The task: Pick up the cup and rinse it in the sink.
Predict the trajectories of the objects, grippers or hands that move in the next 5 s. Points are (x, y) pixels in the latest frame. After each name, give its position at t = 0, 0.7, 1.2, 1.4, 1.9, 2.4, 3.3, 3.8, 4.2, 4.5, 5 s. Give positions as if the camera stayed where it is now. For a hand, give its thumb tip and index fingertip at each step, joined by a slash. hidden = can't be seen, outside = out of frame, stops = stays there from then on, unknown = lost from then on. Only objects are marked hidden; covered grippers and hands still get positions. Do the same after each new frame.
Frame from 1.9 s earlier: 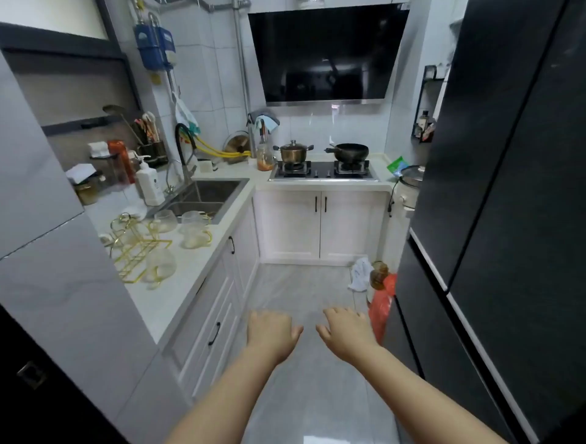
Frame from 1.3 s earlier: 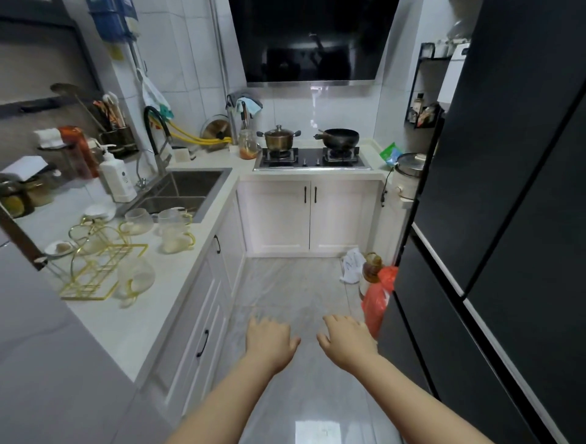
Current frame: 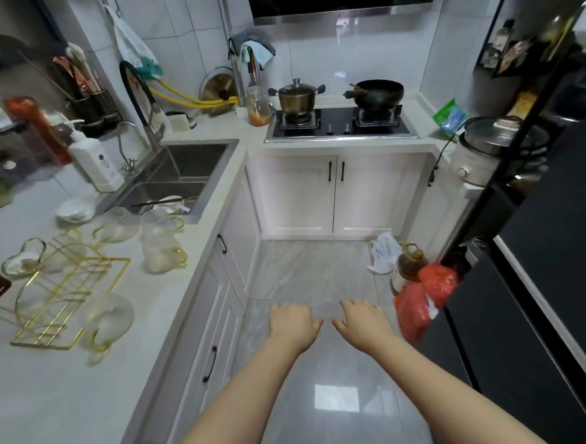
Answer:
left hand: (318, 316)/(301, 319) (319, 249)/(306, 260) (323, 237)/(310, 249) (313, 223)/(301, 233) (286, 196)/(275, 206) (288, 174)/(280, 185) (250, 165)/(243, 175) (226, 160)/(221, 170) (214, 154)/(211, 165) (208, 156)/(207, 168) (186, 158)/(185, 170)
right hand: (334, 315)/(342, 303) (335, 248)/(338, 242) (334, 234)/(336, 231) (325, 220)/(328, 219) (297, 193)/(299, 191) (294, 167)/(293, 165) (257, 161)/(257, 162) (231, 156)/(230, 156) (217, 151)/(217, 152) (208, 154)/(204, 156) (187, 157)/(188, 158)

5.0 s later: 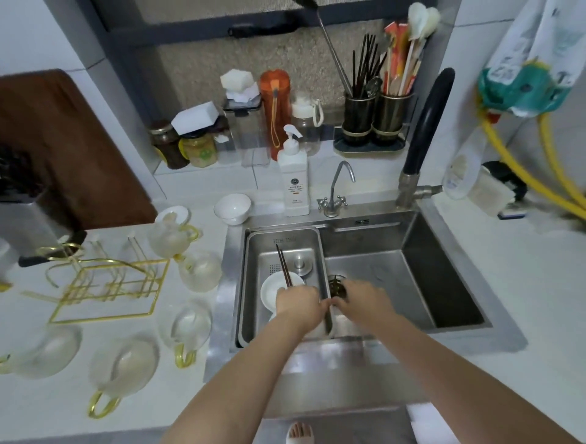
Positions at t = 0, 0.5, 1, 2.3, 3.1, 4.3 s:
textured glass cup with yellow handle: (185, 327) (185, 327) (185, 327) (184, 325) (213, 295) (378, 260)
left hand: (328, 296)/(310, 303) (323, 273)/(309, 275) (322, 265)/(309, 265) (181, 339)/(164, 329) (204, 317)/(199, 323) (375, 235)/(369, 238)
right hand: (332, 296)/(343, 291) (330, 275)/(342, 268) (323, 266)/(336, 258) (206, 326)/(201, 298) (210, 310)/(210, 269) (386, 247)/(390, 255)

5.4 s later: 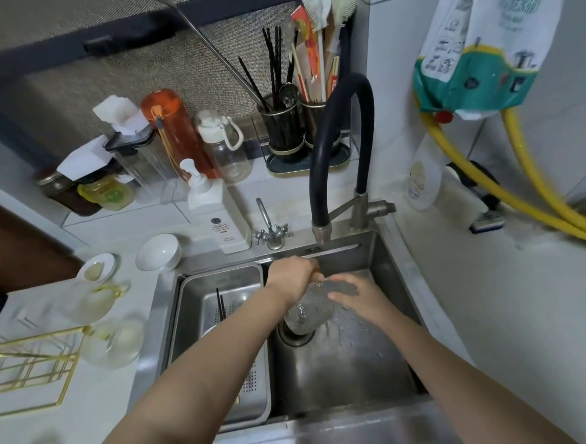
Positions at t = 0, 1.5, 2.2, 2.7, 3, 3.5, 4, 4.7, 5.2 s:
textured glass cup with yellow handle: (309, 308) (328, 269) (323, 272) (324, 275) (326, 275) (328, 272) (315, 282) (349, 283) (320, 276)
left hand: (321, 270)/(315, 269) (308, 282)/(307, 282) (303, 286)/(303, 283) (303, 288)/(303, 287) (306, 288)/(305, 287) (307, 282)/(306, 283) (283, 275)/(289, 285) (343, 248)/(335, 258) (286, 248)/(306, 266)
right hand: (328, 296)/(328, 280) (396, 215)/(391, 212) (398, 209)/(395, 215) (400, 210)/(396, 214) (400, 213)/(396, 215) (390, 220)/(393, 226) (316, 266)/(318, 261) (356, 252)/(341, 274) (305, 295)/(324, 266)

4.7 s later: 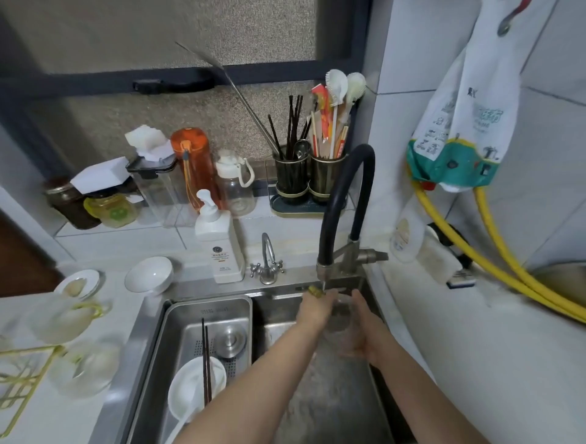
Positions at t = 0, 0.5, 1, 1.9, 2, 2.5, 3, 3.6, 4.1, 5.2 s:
textured glass cup with yellow handle: (341, 322) (315, 312) (327, 322) (315, 323) (322, 319) (334, 312) (307, 320) (320, 319) (323, 310) (321, 326)
left hand: (338, 288)/(328, 297) (286, 282)/(301, 302) (312, 315)/(312, 305) (302, 328)/(297, 314) (312, 331)/(303, 307) (322, 294)/(324, 302) (283, 318)/(298, 338) (306, 310)/(304, 307) (310, 324)/(308, 315) (323, 304)/(319, 316)
right hand: (349, 293)/(333, 313) (301, 329)/(318, 304) (318, 353)/(333, 307) (313, 343)/(318, 303) (317, 346)/(325, 304) (334, 297)/(334, 289) (305, 295)/(302, 299) (329, 300)/(319, 299) (327, 307)/(324, 284) (337, 317)/(333, 316)

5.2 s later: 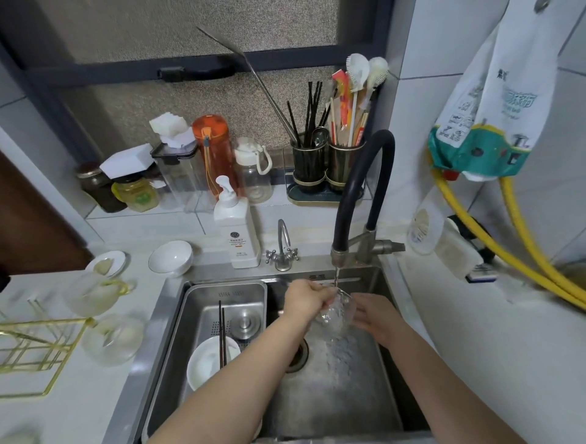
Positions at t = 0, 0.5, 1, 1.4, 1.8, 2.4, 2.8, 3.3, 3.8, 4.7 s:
textured glass cup with yellow handle: (334, 311) (348, 302) (341, 294) (335, 303) (323, 305) (309, 305) (301, 302) (288, 312) (289, 324) (282, 345)
left hand: (336, 290)/(332, 301) (348, 281)/(345, 288) (334, 276)/(334, 280) (329, 289)/(332, 292) (320, 321)/(328, 316) (290, 364)/(294, 356) (266, 357)/(269, 353) (253, 361)/(254, 365) (254, 365)/(268, 367) (250, 401)/(259, 396)
right hand: (350, 304)/(346, 302) (378, 281)/(377, 272) (381, 257)/(398, 242) (375, 264)/(387, 244) (345, 299)/(348, 287) (314, 297)/(313, 287) (298, 303)/(311, 279) (274, 321)/(308, 280) (285, 320)/(311, 289) (268, 363)/(301, 305)

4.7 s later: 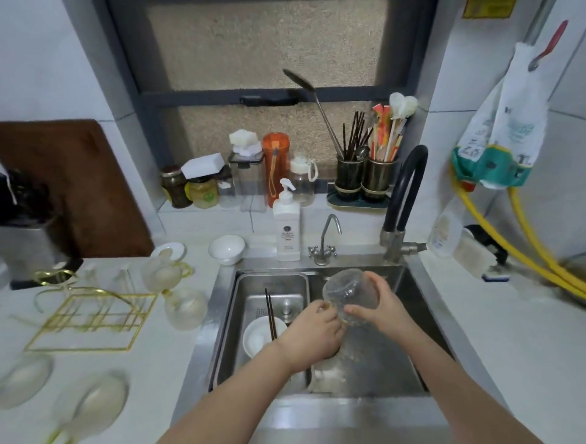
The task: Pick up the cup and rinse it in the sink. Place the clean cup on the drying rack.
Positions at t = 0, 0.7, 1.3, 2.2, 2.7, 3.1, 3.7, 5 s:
textured glass cup with yellow handle: (351, 296) (312, 269) (208, 268) (0, 312) (29, 318) (40, 321) (48, 317) (41, 324)
left hand: (329, 333)/(330, 337) (301, 304)/(278, 247) (224, 277)/(200, 251) (28, 319)/outside (50, 321)/(12, 311) (60, 319)/(26, 317) (65, 320)/(32, 315) outside
right hand: (342, 306)/(361, 270) (303, 286)/(327, 243) (210, 294)/(215, 247) (17, 334)/(8, 294) (47, 333)/(41, 299) (62, 329)/(50, 300) (69, 323)/(50, 300) outside/(6, 354)

